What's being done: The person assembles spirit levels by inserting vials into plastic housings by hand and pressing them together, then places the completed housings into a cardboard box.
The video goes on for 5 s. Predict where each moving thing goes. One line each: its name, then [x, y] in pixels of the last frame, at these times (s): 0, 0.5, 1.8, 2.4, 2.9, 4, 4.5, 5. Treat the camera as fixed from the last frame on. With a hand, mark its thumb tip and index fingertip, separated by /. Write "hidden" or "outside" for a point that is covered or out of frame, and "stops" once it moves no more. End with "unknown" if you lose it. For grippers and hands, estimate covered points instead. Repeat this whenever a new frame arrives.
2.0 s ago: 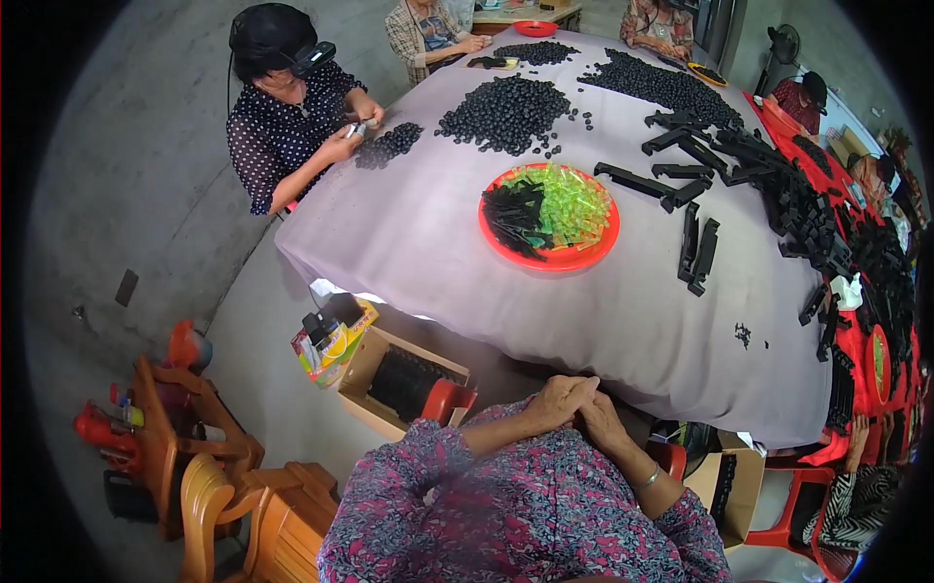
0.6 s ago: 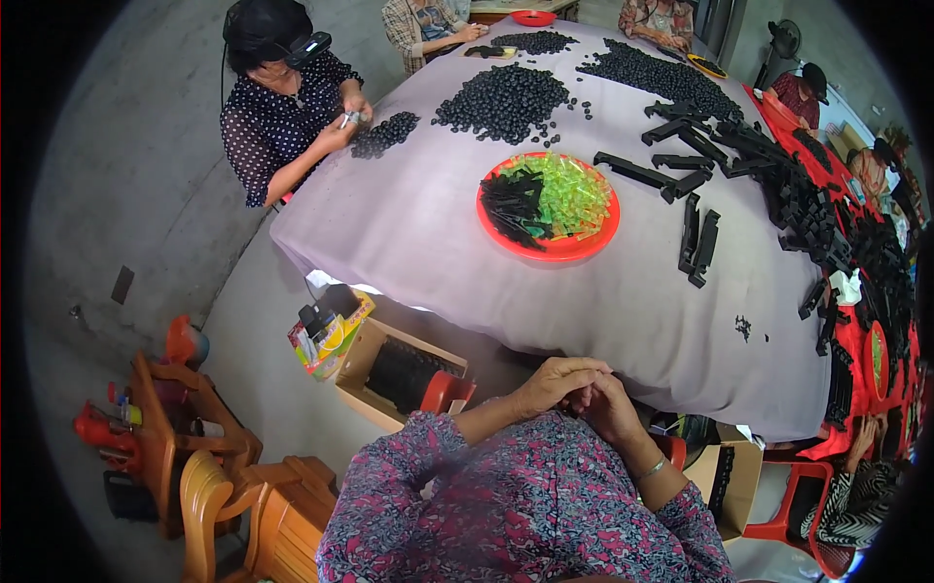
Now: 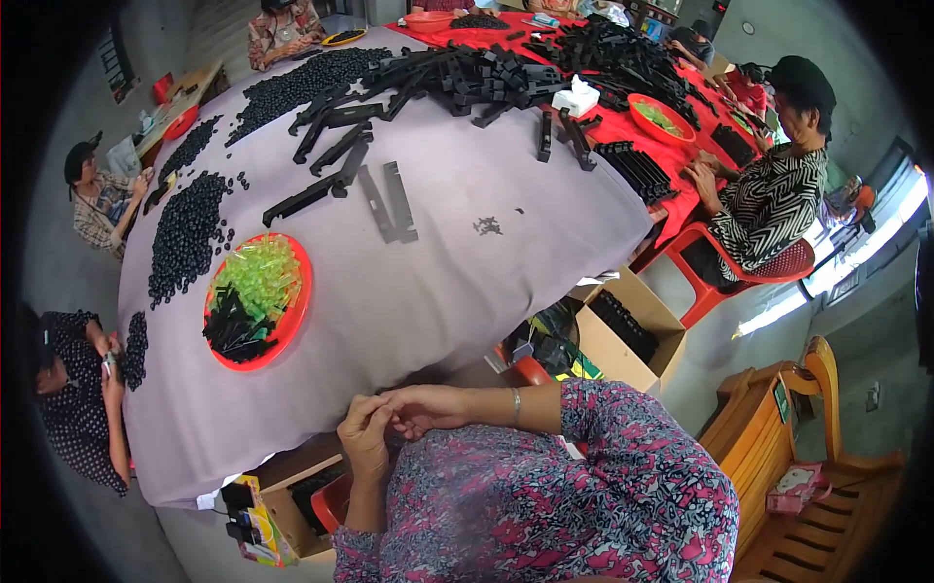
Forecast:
left hand: [385, 406]/[388, 400] [385, 411]/[382, 407] [364, 403]/[379, 399] [368, 405]/[379, 400] [381, 409]/[382, 401] [354, 406]/[382, 409] [368, 410]/[385, 412] [373, 406]/[390, 411]
right hand: [386, 407]/[380, 417] [385, 410]/[374, 419] [380, 411]/[383, 422] [381, 414]/[383, 424] [382, 410]/[384, 423] [397, 411]/[396, 406] [418, 197]/[424, 194] [402, 196]/[413, 191]

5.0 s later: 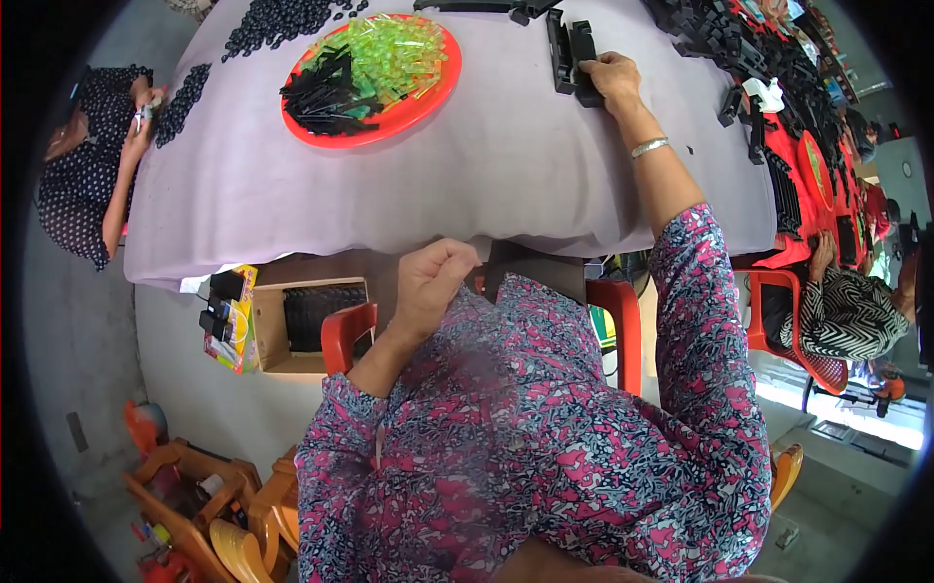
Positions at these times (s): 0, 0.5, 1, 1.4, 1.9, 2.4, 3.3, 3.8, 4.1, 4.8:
black plastic level housing: [585, 63] [540, 78] [481, 128] [484, 143] [484, 142] [484, 142] [510, 142] [492, 168] [483, 170] [475, 170]
green bubble vial: hidden hidden hidden hidden hidden hidden [519, 114] [500, 154] [497, 162] hidden
left hand: [463, 250]/[476, 263] [470, 255]/[481, 262] [474, 257]/[481, 261] [481, 257]/[485, 261] [484, 259]/[487, 265] [500, 261]/[499, 267] [480, 159]/[484, 127] [459, 180]/[464, 151] stops
right hand: [581, 62]/[592, 65] [570, 116]/[575, 108] [527, 148]/[520, 141] [529, 147]/[525, 138] [454, 80]/[443, 73] [434, 83]/[430, 81] [517, 101]/[508, 96] [500, 145]/[488, 135] [497, 154]/[484, 146] [501, 165]/[479, 155]

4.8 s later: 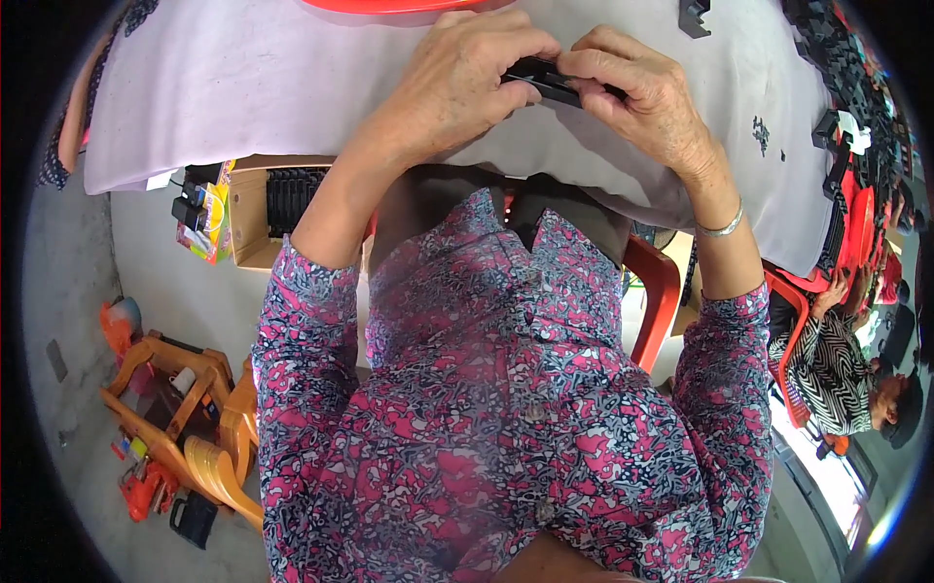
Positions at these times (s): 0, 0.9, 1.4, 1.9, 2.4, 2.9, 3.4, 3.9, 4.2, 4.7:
black plastic level housing: [555, 83] [549, 83] [548, 83] [557, 88] [578, 91] [564, 88] [557, 86] stops
green bubble vial: hidden hidden hidden hidden [575, 86] [561, 82] [556, 81] [551, 80] [549, 80] hidden
left hand: [527, 91]/[540, 54] [523, 91]/[546, 50] [523, 91]/[538, 64] [530, 92]/[544, 63] [527, 110]/[552, 71] [543, 104]/[577, 86] [538, 103]/[557, 85] [533, 103]/[544, 78] [529, 105]/[541, 82] [532, 105]/[543, 88]
right hand: [588, 86]/[564, 65] [579, 118]/[554, 79] [598, 107]/[551, 69] [606, 136]/[556, 76] [620, 141]/[625, 99] [596, 138]/[595, 99] [591, 136]/[585, 94] [575, 123]/[568, 93] [564, 125]/[559, 97] [564, 118]/[551, 86]

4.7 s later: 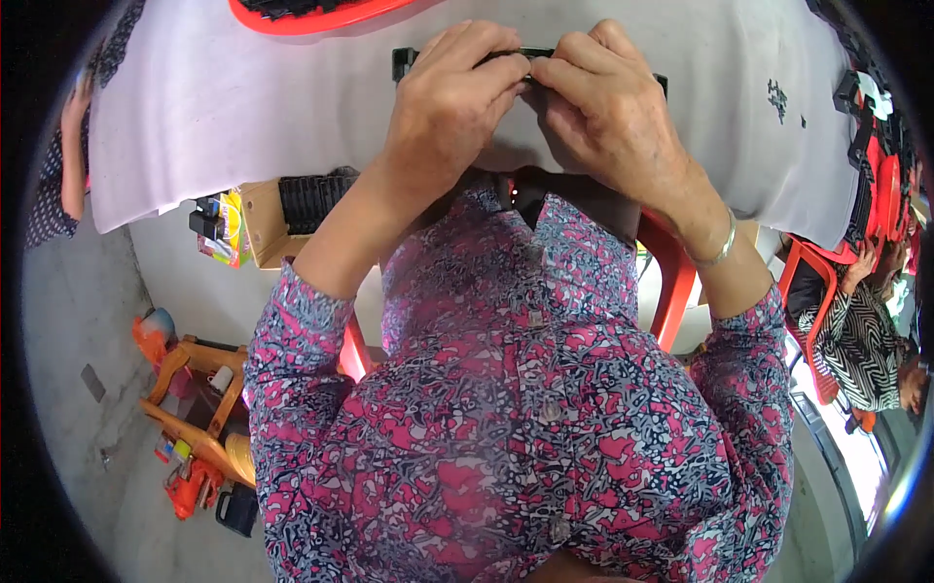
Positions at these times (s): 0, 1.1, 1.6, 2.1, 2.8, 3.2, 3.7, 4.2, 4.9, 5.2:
black plastic level housing: [530, 66] [531, 72] [536, 72] [533, 68] [532, 70] [526, 72] [542, 74] [533, 73] [545, 55] [547, 52]
green bubble vial: hidden [539, 70] [534, 66] [527, 60] [529, 66] [536, 67] [546, 70] [534, 67] [555, 51] [542, 48]
left hand: [515, 88]/[522, 69] [514, 90]/[521, 50] [531, 88]/[547, 75] [532, 92]/[547, 74] [536, 97]/[546, 82] [531, 94]/[542, 76] [528, 97]/[539, 66] [470, 98]/[469, 42] [470, 73]/[460, 26] [453, 72]/[445, 27]
right hand: [549, 98]/[529, 68] [632, 98]/[642, 88] [585, 68]/[581, 53] [566, 68]/[573, 55] [563, 65]/[571, 56] [560, 69]/[554, 60] [614, 35]/[610, 20] [608, 102]/[616, 54] [626, 83]/[629, 36] [633, 43]/[645, 29]

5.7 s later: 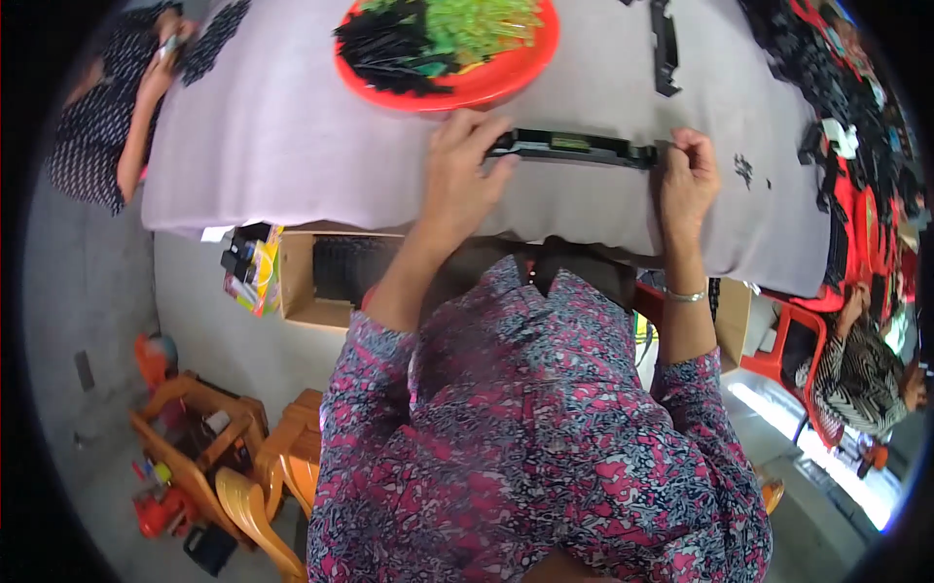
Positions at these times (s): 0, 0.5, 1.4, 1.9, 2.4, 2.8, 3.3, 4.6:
black plastic level housing: [569, 147] [573, 140] [550, 141] [550, 140] [558, 146] [549, 146] [572, 145] [561, 161]
small black plastic retaining strip: hidden hidden hidden hidden [492, 64] [550, 119] [568, 183] [577, 156]
left hand: [504, 154]/[499, 119] [514, 155]/[511, 120] [517, 158]/[514, 124] [520, 160]/[516, 124] [519, 169]/[513, 137] [519, 151]/[500, 113] [551, 194]/[537, 187] [546, 178]/[556, 147]
right hand: [673, 149]/[674, 137] [665, 132]/[667, 131] [438, 60]/[419, 48] [445, 66]/[429, 59] [502, 69]/[493, 64] [567, 120]/[546, 111] [583, 186]/[582, 176] [605, 152]/[604, 172]

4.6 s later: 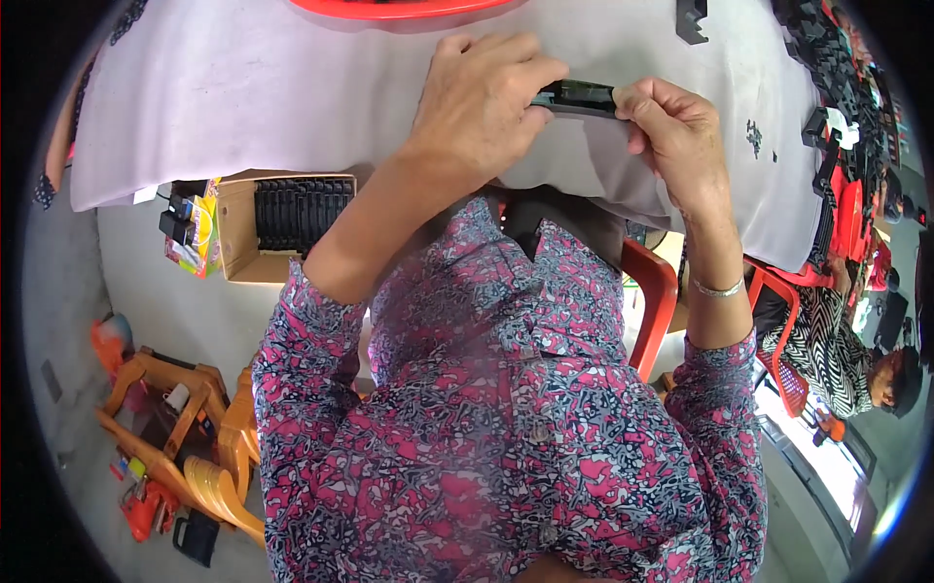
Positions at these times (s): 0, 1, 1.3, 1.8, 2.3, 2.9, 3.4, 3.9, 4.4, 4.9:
small black plastic retaining strip: [584, 92] [584, 97] [584, 97] [593, 97] [585, 100] [585, 99] [564, 96] [557, 100] stops
left hand: [541, 113]/[558, 78] [530, 117]/[544, 68] [538, 105]/[550, 61] [549, 111]/[573, 94] [524, 123]/[561, 103] [516, 123]/[562, 100] [519, 122]/[556, 100] [520, 121]/[539, 100] stops
right hand: [620, 94]/[615, 117] [626, 100]/[633, 123] [626, 101]/[638, 129] [626, 99]/[635, 122] [620, 98]/[621, 118] [656, 101]/[661, 100] [584, 95]/[583, 83] [588, 99]/[584, 92] [586, 95]/[582, 86] [583, 95]/[585, 94]

